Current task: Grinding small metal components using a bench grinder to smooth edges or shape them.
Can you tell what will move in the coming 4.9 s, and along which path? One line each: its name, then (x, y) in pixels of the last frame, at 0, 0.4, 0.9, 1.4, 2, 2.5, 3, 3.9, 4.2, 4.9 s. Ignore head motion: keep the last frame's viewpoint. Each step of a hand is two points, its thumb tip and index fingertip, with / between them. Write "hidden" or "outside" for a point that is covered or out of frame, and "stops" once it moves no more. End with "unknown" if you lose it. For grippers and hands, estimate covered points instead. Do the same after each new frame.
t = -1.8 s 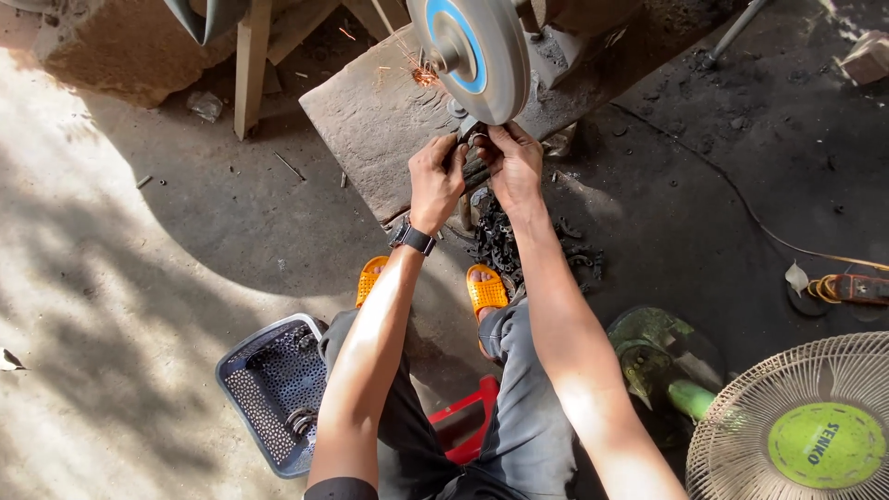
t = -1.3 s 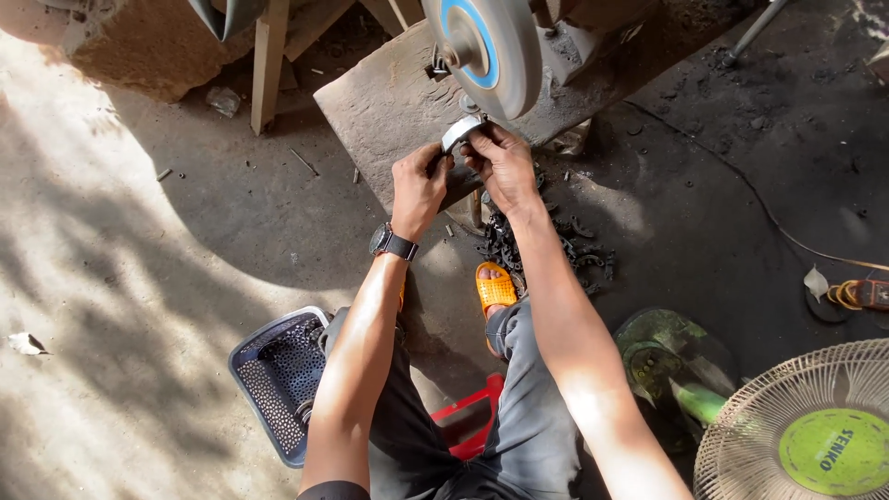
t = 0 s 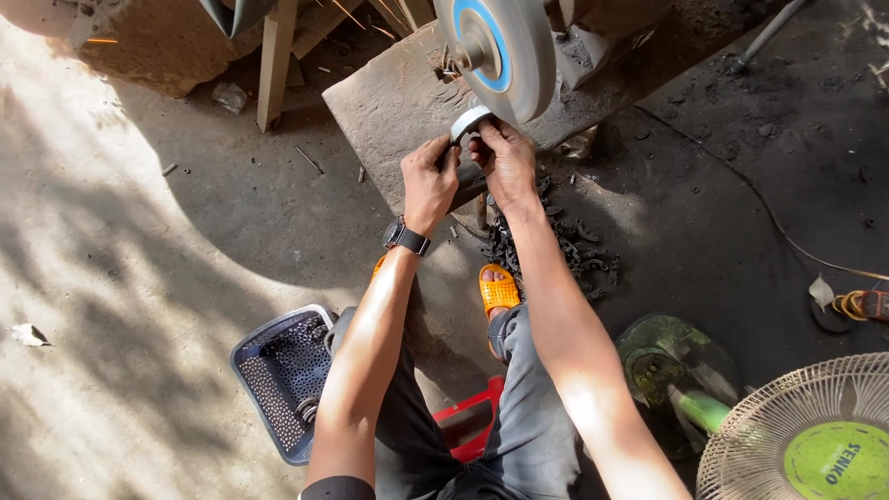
left hand: (455, 147)/(458, 146) (471, 147)/(476, 146) (464, 148)/(469, 145) (465, 142)/(469, 137) (469, 146)/(476, 143) (471, 136)/(477, 133) (466, 154)/(468, 149) (461, 145)/(466, 145) (458, 147)/(461, 147) (472, 135)/(475, 135)
right hand: (480, 121)/(478, 121) (498, 125)/(496, 123) (493, 124)/(491, 122) (496, 124)/(494, 122) (499, 123)/(497, 120) (501, 120)/(499, 119) (491, 128)/(490, 126) (490, 120)/(487, 122) (484, 122)/(482, 122) (504, 122)/(498, 118)

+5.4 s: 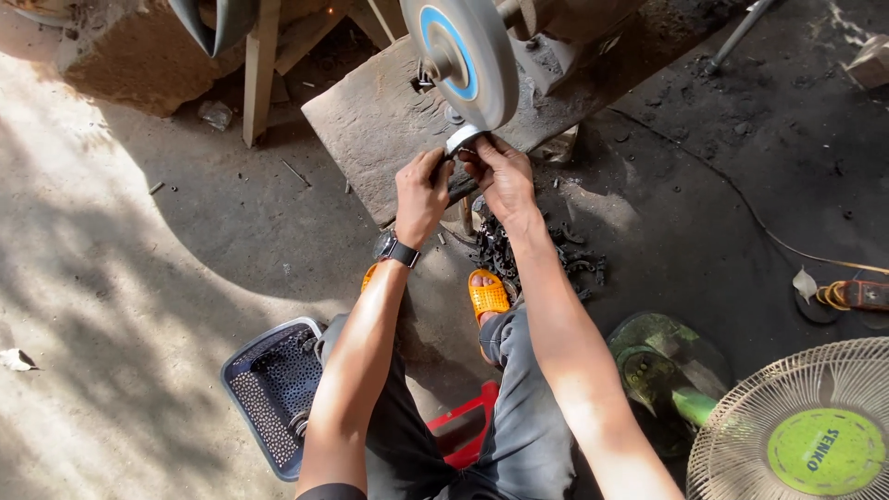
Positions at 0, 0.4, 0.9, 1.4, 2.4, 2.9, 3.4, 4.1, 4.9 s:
curved metal shoe piece: (463, 137) (469, 139) (479, 140) (464, 142) (489, 138) (497, 139) (469, 140) (481, 138) (471, 135)
left hand: (451, 160)/(449, 159) (464, 156)/(467, 153) (470, 150)/(473, 144) (448, 162)/(447, 156) (479, 137)/(483, 137) (484, 139)/(489, 139) (453, 160)/(458, 155) (466, 144)/(472, 146) (462, 145)/(465, 142)
right hand: (479, 138)/(477, 134) (487, 130)/(484, 126) (495, 123)/(491, 122) (473, 142)/(473, 139) (512, 122)/(511, 122) (521, 122)/(518, 121) (484, 140)/(482, 141) (499, 127)/(495, 125) (492, 126)/(489, 125)

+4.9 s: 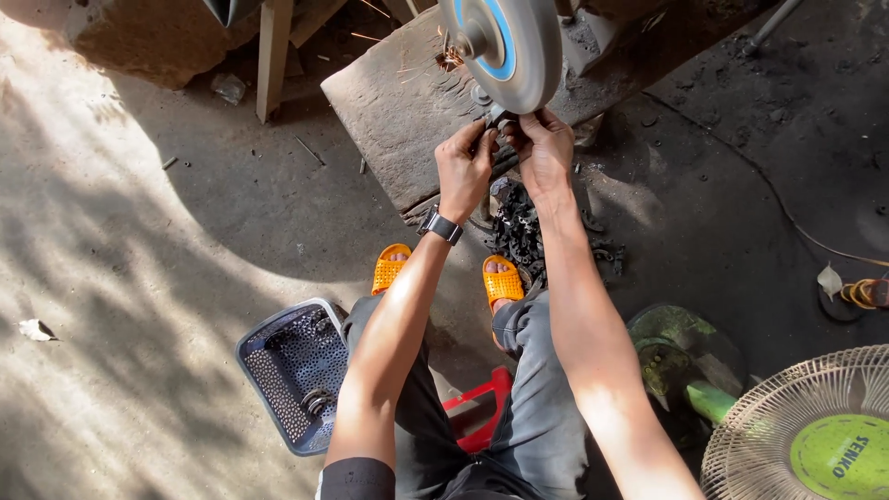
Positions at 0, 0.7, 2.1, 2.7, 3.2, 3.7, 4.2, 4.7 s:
curved metal shoe piece: (497, 117) (480, 116) (477, 120) (476, 112) (476, 115) (472, 110) (465, 115) (523, 121)
left hand: (488, 127)/(492, 124) (469, 140)/(476, 137) (462, 143)/(465, 145) (468, 131)/(473, 136) (465, 137)/(469, 139) (458, 136)/(461, 137) (447, 139)/(451, 135) (502, 127)/(507, 134)
right hand: (520, 107)/(517, 106) (495, 115)/(495, 112) (491, 117)/(486, 114) (499, 107)/(493, 110) (495, 114)/(489, 112) (488, 109)/(482, 108) (478, 114)/(471, 110) (539, 126)/(527, 129)

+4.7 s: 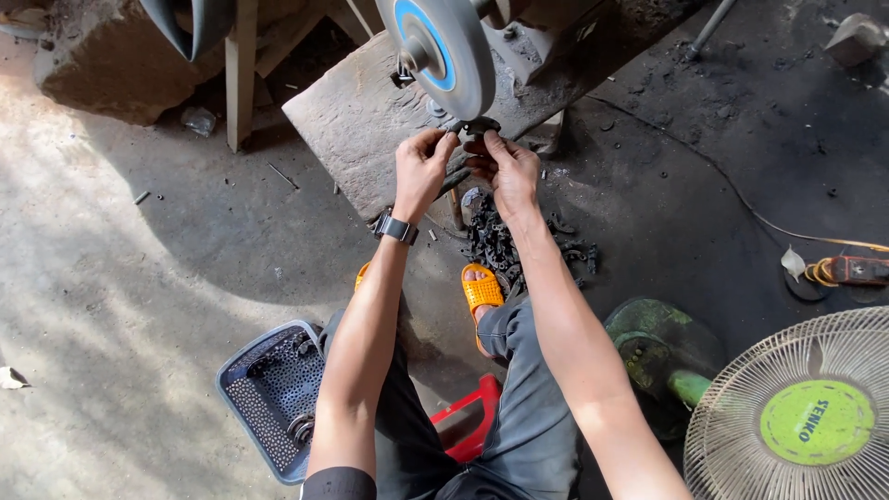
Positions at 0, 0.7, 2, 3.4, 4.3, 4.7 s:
curved metal shoe piece: (472, 128) (448, 134) (446, 136) (260, 379) hidden hidden
left hand: (453, 134)/(459, 142) (443, 155)/(453, 162) (430, 163)/(428, 152) (272, 371)/(272, 374) (276, 352)/(271, 350) (352, 280)/(364, 273)
right hand: (487, 132)/(478, 136) (467, 121)/(463, 129) (461, 127)/(456, 127) (469, 234)/(474, 237) (551, 244)/(552, 241) (570, 321)/(571, 317)

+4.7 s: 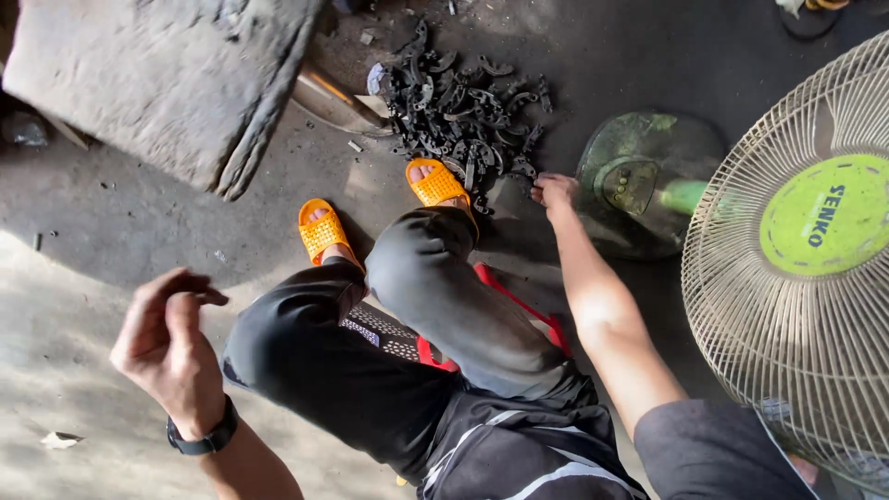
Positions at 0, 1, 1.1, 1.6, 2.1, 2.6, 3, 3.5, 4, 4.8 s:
curved metal shoe piece: hidden (464, 65) (404, 51) (225, 13) (179, 3) (168, 9) (169, 13) (160, 20) (157, 18) (164, 17)
left hand: (179, 291)/(192, 275) (369, 163)/(363, 142) (338, 138)/(313, 99) (218, 62)/(192, 42) (148, 21)/(147, 16) (143, 23)/(142, 19) (151, 32)/(149, 27) (151, 47)/(147, 43) (142, 38)/(139, 31) (151, 39)/(144, 29)
right hand: (536, 180)/(536, 176) (458, 78)/(462, 59) (399, 73)/(398, 35) (244, 5)/(252, 0) outside outside outside outside outside outside

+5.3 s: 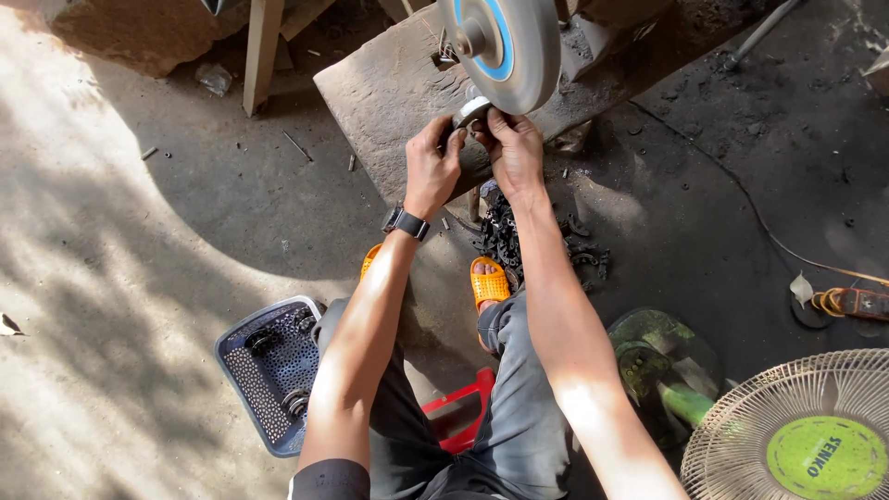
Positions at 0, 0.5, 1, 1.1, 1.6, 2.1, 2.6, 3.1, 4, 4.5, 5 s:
curved metal shoe piece: (472, 111) (495, 120) (486, 117) (486, 118) (496, 116) (485, 119) (478, 117) (479, 115) (471, 118) (477, 110) (479, 112)
left hand: (462, 129)/(459, 122) (488, 126)/(487, 117) (480, 131)/(477, 119) (479, 129)/(477, 119) (490, 119)/(489, 110) (473, 141)/(469, 129) (468, 144)/(472, 135) (470, 139)/(471, 126) (454, 141)/(453, 129) (465, 135)/(465, 127) (470, 133)/(471, 129)
right hand: (491, 110)/(490, 106) (522, 111)/(521, 106) (507, 111)/(506, 106) (508, 111)/(506, 108) (523, 110)/(520, 106) (502, 119)/(502, 110) (495, 112)/(492, 112) (496, 111)/(493, 113) (484, 120)/(483, 118) (492, 111)/(489, 111) (500, 113)/(495, 114)

